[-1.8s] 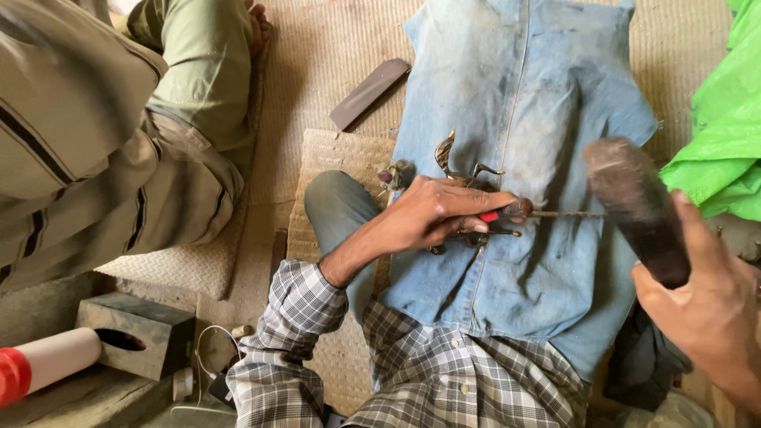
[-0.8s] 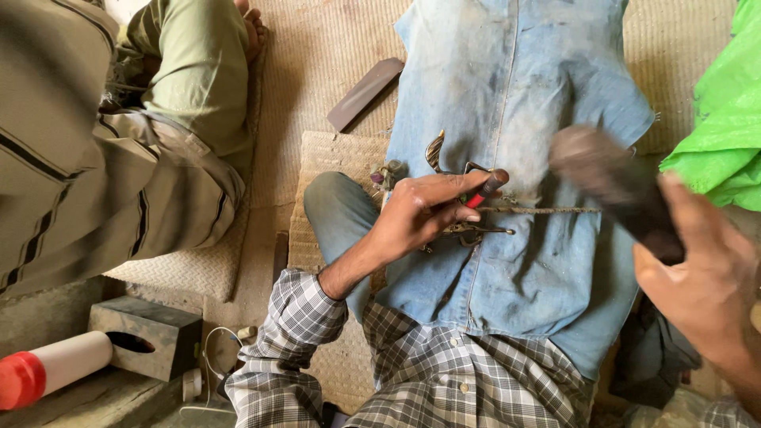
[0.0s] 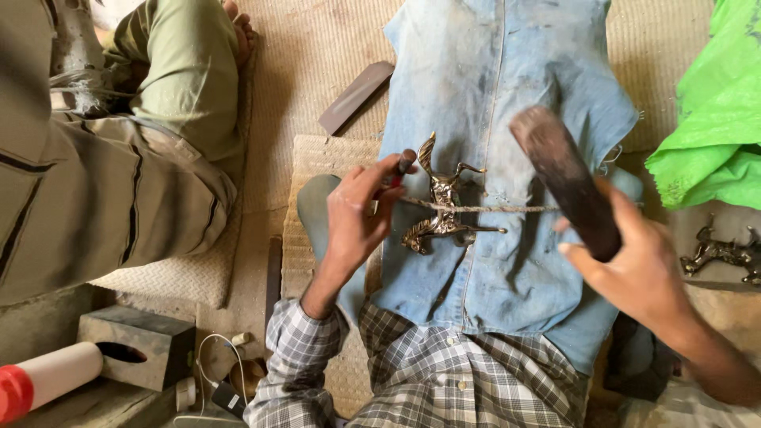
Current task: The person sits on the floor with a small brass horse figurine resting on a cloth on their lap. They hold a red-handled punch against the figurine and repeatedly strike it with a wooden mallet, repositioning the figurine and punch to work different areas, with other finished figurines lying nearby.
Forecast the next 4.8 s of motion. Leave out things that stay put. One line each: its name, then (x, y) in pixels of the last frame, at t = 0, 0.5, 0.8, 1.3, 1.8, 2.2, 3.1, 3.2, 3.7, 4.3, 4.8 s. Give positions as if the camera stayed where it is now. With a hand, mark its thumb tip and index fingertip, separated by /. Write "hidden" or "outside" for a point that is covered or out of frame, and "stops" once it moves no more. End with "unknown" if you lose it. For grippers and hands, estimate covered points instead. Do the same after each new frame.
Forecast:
dark wooden mallet: (568, 184) (519, 177) (536, 186) (592, 220) (611, 210) (724, 196) (594, 191) (582, 196) (598, 189) (577, 204) (571, 208)
red-handled punch: (400, 170) (392, 196) (368, 201) (449, 195) (467, 202) (470, 203) (482, 203) (481, 202) (483, 202) (478, 203) (474, 207)
thin knotted rope: (499, 209) (489, 227) (494, 222) (501, 225) stops
left hand: (396, 188)/(404, 157) (383, 215)/(391, 186) (364, 210)/(365, 186) (455, 208)/(454, 175) (463, 220)/(475, 185) (468, 221)/(477, 184) (470, 224)/(489, 184) (473, 224)/(491, 185) (473, 221)/(491, 185) (474, 221)/(493, 182) (472, 219)/(488, 187)
right hand: (566, 245)/(581, 175) (528, 232)/(535, 171) (539, 240)/(550, 184) (571, 288)/(608, 184) (591, 272)/(648, 203) (623, 251)/(638, 216) (625, 241)/(633, 166) (635, 245)/(624, 172) (633, 235)/(638, 166) (649, 249)/(619, 186) (634, 252)/(627, 183)

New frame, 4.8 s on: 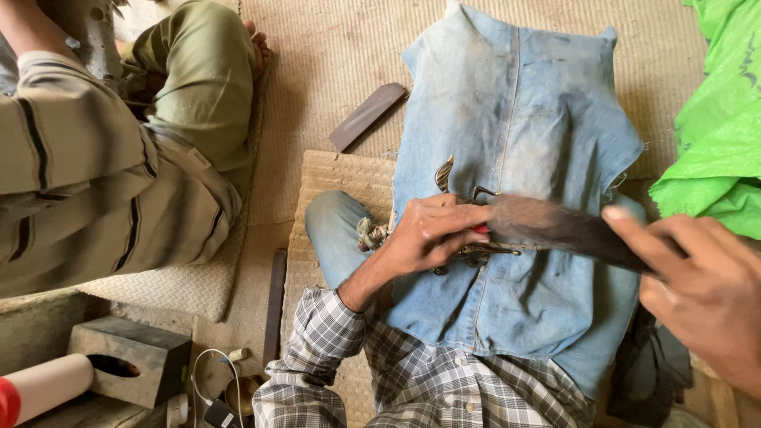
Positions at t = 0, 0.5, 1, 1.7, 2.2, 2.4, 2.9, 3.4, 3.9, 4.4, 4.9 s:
dark wooden mallet: (577, 232) (650, 242) (692, 343) (676, 234) (666, 159) (695, 140) (617, 162) (605, 186) (623, 161) (609, 177) (628, 149)
red-handled punch: (483, 228) (401, 169) (352, 146) (480, 178) stops
left hand: (480, 240)/(498, 210) (425, 187)/(407, 143) (387, 165)/(373, 151) (483, 200)/(486, 152) (483, 207)/(483, 160) (482, 206)/(487, 161) (483, 208)/(492, 159) (482, 204)/(490, 156) (483, 205)/(490, 156) (480, 205)/(494, 154) (482, 204)/(486, 151)
right hand: (638, 277)/(632, 210) (642, 279)/(695, 235) (631, 313)/(657, 324) (616, 292)/(644, 288) (648, 244)/(674, 197) (644, 230)/(661, 220) (680, 216)/(653, 134) (685, 232)/(635, 160) (693, 211)/(658, 122) (699, 217)/(630, 143) (711, 200)/(658, 112)

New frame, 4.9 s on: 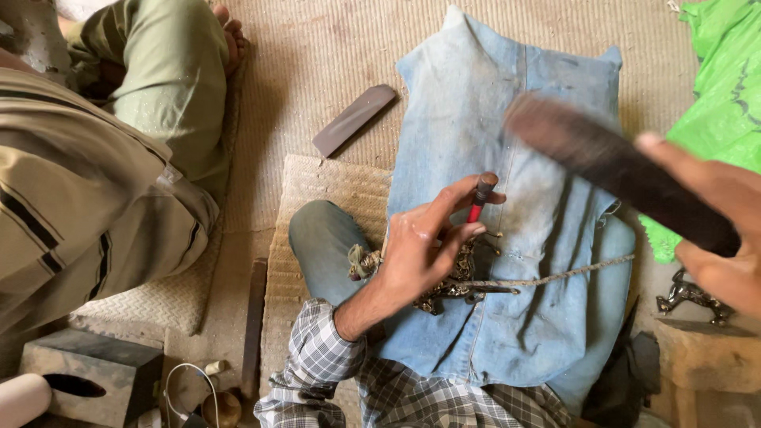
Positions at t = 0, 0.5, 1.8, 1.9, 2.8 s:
dark wooden mallet: (622, 174) (610, 189) (620, 178) (626, 177) (617, 185)
left hand: (476, 227)/(484, 175) (480, 229)/(482, 178) (479, 229)/(476, 191) (480, 229)/(475, 190) (487, 236)/(478, 200)
right hand: (698, 229)/(656, 141) (709, 239)/(633, 162) (722, 230)/(655, 146) (714, 239)/(655, 153) (723, 230)/(637, 153)

